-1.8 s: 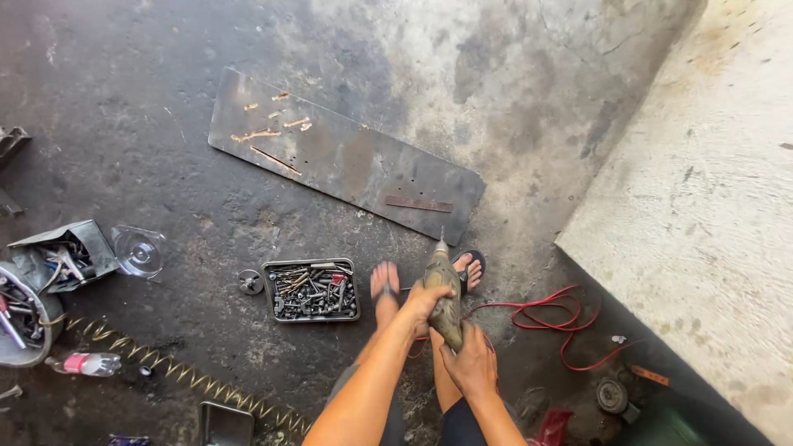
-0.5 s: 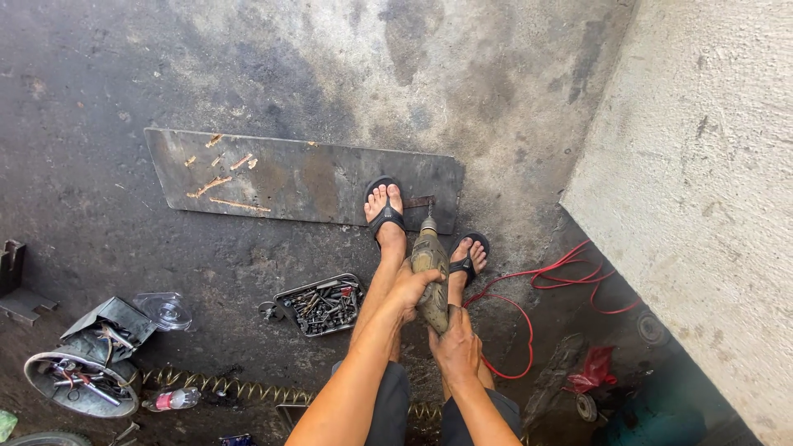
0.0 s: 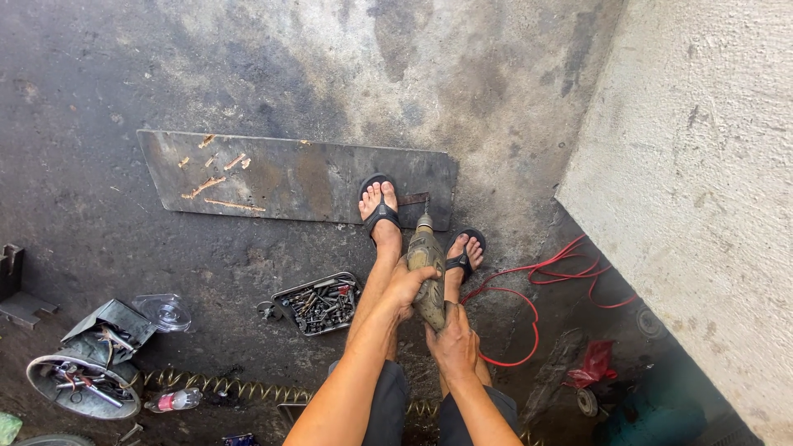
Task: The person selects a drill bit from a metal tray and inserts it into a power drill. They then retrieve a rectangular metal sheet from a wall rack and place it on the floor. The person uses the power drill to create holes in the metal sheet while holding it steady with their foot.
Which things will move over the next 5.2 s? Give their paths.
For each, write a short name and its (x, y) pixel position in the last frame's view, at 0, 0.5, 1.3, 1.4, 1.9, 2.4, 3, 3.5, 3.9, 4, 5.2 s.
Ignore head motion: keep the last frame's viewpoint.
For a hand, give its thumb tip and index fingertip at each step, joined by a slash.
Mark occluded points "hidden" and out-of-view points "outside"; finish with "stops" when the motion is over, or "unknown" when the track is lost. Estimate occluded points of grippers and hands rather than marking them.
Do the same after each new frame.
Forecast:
left hand: (435, 272)/(421, 256) (434, 271)/(416, 254) (434, 271)/(417, 253) (434, 271)/(416, 253) (435, 272)/(421, 258) (439, 268)/(407, 254) (439, 264)/(404, 249) (446, 263)/(408, 241) stops

